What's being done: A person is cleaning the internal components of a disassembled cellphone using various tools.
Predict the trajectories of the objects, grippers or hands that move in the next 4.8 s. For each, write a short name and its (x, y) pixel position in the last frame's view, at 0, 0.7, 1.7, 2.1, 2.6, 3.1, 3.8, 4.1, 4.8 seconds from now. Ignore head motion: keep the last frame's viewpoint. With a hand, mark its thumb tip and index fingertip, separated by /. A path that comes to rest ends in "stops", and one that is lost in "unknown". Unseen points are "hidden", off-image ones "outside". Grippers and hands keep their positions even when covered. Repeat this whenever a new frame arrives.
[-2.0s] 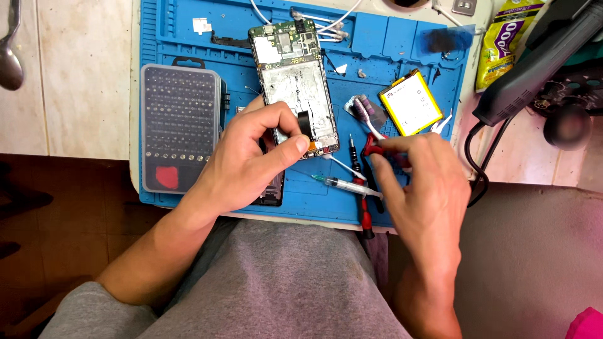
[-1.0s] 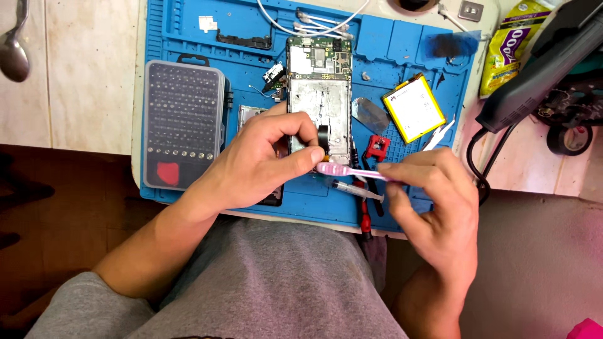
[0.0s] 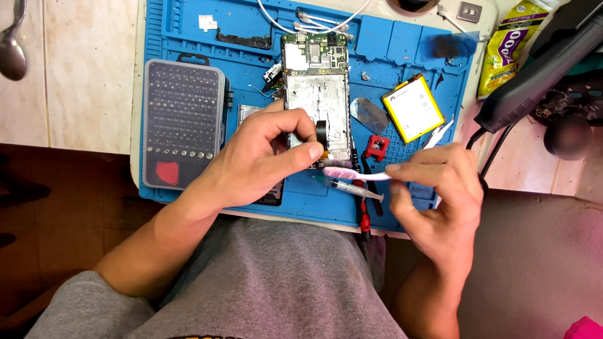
opened smartphone chassis with circuit board: (317, 100) (315, 99) (348, 127) (335, 130) (339, 143) (347, 156) stops
purple and white toothbrush: (380, 176) (379, 176) (420, 171) (433, 168) (408, 167) (412, 194) (366, 210) (359, 213) (364, 207)
left hand: (319, 147)/(311, 155) (320, 146)/(309, 157) (326, 179)/(314, 178) (305, 137)/(281, 124) (321, 143)/(295, 110) (317, 134)/(290, 102) (313, 123)/(301, 101) (314, 124)/(309, 103) (307, 122)/(310, 90)
right hand: (395, 174)/(394, 171) (394, 175)/(391, 171) (367, 167)/(385, 138) (362, 164)/(376, 136) (352, 169)/(360, 158) (358, 173)/(375, 175) (341, 181)/(368, 188) (338, 180)/(364, 186) (343, 174)/(369, 183)

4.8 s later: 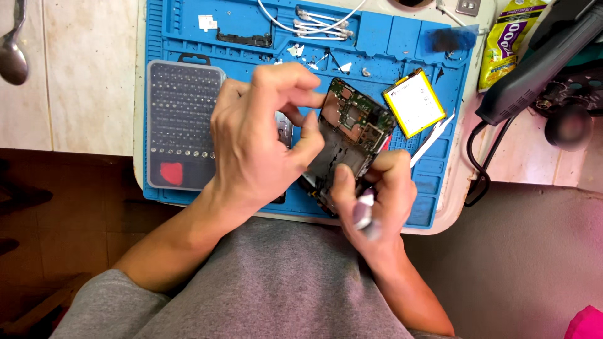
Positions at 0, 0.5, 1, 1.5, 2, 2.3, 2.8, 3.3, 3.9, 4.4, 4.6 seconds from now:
opened smartphone chassis with circuit board: (345, 146) (352, 152) (353, 155) (390, 130) (359, 124) (351, 120) (343, 123) stops
purple and white toothbrush: (366, 201) (396, 194) (410, 191) (430, 158) (396, 140) (385, 131) (379, 134) (385, 127) (385, 144) (380, 148) (370, 152)
thin silver button strip: hidden hidden hidden (287, 101) (304, 99) (306, 110) (319, 124) (322, 126) (333, 138) (341, 155) (336, 163)
red and black precision screwdriver: (362, 208) (362, 208) (362, 208) (362, 208) (362, 208) (362, 208) (362, 208) (350, 197) (362, 198) stops
left hand: (307, 117)/(310, 84) (320, 122)/(303, 89) (316, 122)/(301, 84) (291, 104)/(302, 77) (293, 111)/(294, 105) (295, 115)/(294, 101) (310, 127)/(310, 96) (311, 131)/(313, 104) (326, 142)/(327, 109) (333, 177)/(344, 134) (332, 192)/(348, 153)
right hand: (344, 168)/(370, 177) (358, 173)/(380, 173) (361, 173)/(380, 171) (395, 144)/(420, 141) (368, 133)/(396, 133) (359, 130)/(376, 107) (359, 133)/(375, 97) (363, 127)/(375, 115) (343, 148)/(344, 151) (346, 153)/(353, 165) (344, 160)/(351, 169)

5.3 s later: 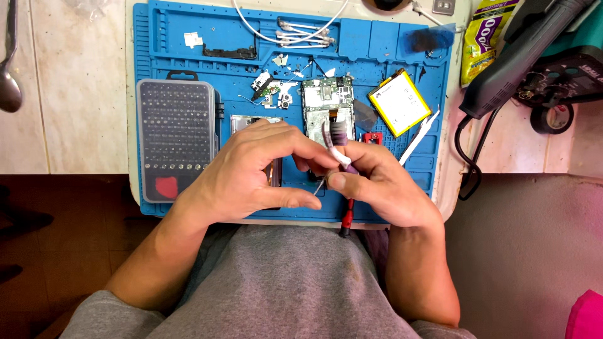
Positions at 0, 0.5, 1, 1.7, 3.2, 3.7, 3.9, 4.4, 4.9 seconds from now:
purple and white toothbrush: (346, 164) (387, 137) (393, 142) (386, 138) stops
small syringe with green needle hub: (341, 187) (341, 187) (341, 187) (341, 187) (411, 173) (407, 172) (407, 171) (393, 171) (349, 186)
thin silver button strip: (320, 185) (315, 173) (308, 173) (301, 163) (305, 170) (305, 171) (305, 171) (303, 167) (315, 167)
left hand: (322, 206)/(332, 164) (323, 196)/(315, 155) (314, 196)/(308, 153) (306, 190)/(301, 144) (312, 196)/(307, 153) (311, 196)/(306, 154) (310, 195)/(306, 154) (307, 196)/(301, 150) (322, 182)/(314, 149)
right hand: (330, 179)/(310, 169) (380, 141)/(386, 138) (383, 145)/(397, 141) (338, 198)/(352, 177) (438, 179)/(436, 172) (432, 177)/(430, 170) (430, 176)/(430, 169) (396, 175)/(408, 171) (376, 173)/(383, 162)

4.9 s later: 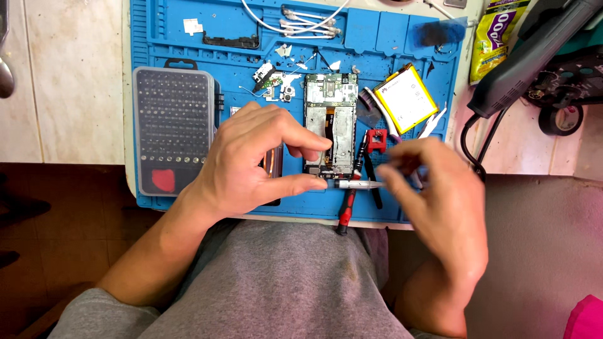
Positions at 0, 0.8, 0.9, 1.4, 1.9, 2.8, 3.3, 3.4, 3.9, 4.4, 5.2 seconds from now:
purple and white toothbrush: (395, 133) (416, 144) (415, 158) (379, 165) (366, 165) (367, 167) (375, 161) (385, 160) (366, 164) (367, 160) (377, 164)
thin silver button strip: (321, 165) (321, 164) (318, 162) (300, 148) stops
left hand: (328, 181)/(321, 147) (326, 183)/(321, 146) (325, 181)/(317, 146) (306, 176)/(296, 131) (304, 171)/(300, 130) (305, 170)/(300, 129) (306, 170)/(303, 128) (306, 169)/(303, 129) (305, 167)/(301, 127) (303, 172)/(301, 130) (303, 172)/(302, 130)
right hand: (383, 172)/(390, 160) (422, 160)/(435, 153) (416, 169)/(436, 164) (385, 178)/(409, 173) (374, 178)/(395, 174) (377, 180)/(400, 177) (381, 174)/(407, 173) (389, 174)/(416, 172) (378, 176)/(399, 174) (380, 173)/(400, 172) (389, 178)/(407, 173)

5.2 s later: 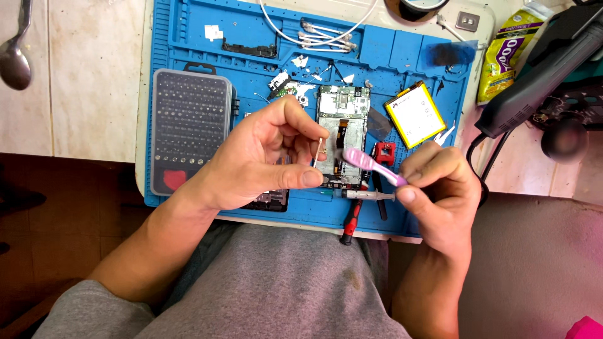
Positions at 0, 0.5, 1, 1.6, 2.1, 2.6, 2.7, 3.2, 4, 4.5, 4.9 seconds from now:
purple and white toothbrush: (391, 176) (383, 169) (388, 176) (416, 150) (403, 145) stops
thin silver button strip: (318, 153) (319, 155) (321, 156) (317, 152) (317, 160) (317, 156) (319, 156) (317, 156) (321, 159) (323, 163) (328, 170)
white cotton swab: hidden hidden hidden hidden hidden hidden hidden hidden (366, 185) (380, 171) (383, 173)
left hand: (318, 180)/(318, 139) (320, 183)/(318, 140) (324, 184)/(320, 142) (320, 178)/(315, 137) (320, 187)/(313, 143) (321, 183)/(314, 141) (321, 182)/(315, 141) (320, 180)/(312, 141) (325, 184)/(316, 146) (326, 188)/(317, 150) (331, 196)/(324, 157)
right hand: (399, 190)/(417, 186) (392, 180)/(411, 182) (395, 187)/(416, 189) (416, 161)/(428, 165) (402, 159)/(411, 159) (407, 181)/(404, 176) (404, 185)/(403, 182) (386, 170)/(392, 162) (367, 187)/(377, 191) (397, 182)/(404, 188) (410, 186)/(421, 193)

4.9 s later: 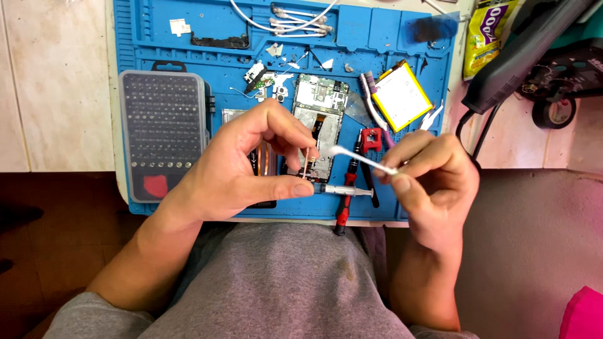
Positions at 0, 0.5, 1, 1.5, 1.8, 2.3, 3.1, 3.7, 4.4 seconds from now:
small syringe with green needle hub: (342, 190) (342, 190) (342, 190) (342, 190) (342, 190) (342, 190) (342, 190) (342, 190) (354, 181)
thin silver button strip: (306, 163) (304, 167) (306, 169) (306, 170) (305, 169) (306, 169) (308, 168) (308, 166) (301, 182)
white cotton swab: (366, 161) (340, 176) (348, 165) (338, 169) (334, 169) (337, 163) (334, 167) (361, 130) (354, 139)
left hand: (311, 190)/(301, 150) (308, 196)/(303, 152) (308, 198)/(305, 152) (308, 199)/(307, 152) (307, 197)/(305, 152) (308, 197)/(306, 152) (308, 198)/(307, 151) (310, 194)/(307, 151) (299, 214)/(302, 165)
right hand: (394, 173)/(406, 178) (380, 186)/(389, 187) (388, 177)/(398, 178) (373, 189)/(383, 185) (360, 178)/(375, 182) (359, 176)/(377, 182) (355, 173)/(372, 187) (382, 150)/(392, 156) (355, 196)/(359, 186)

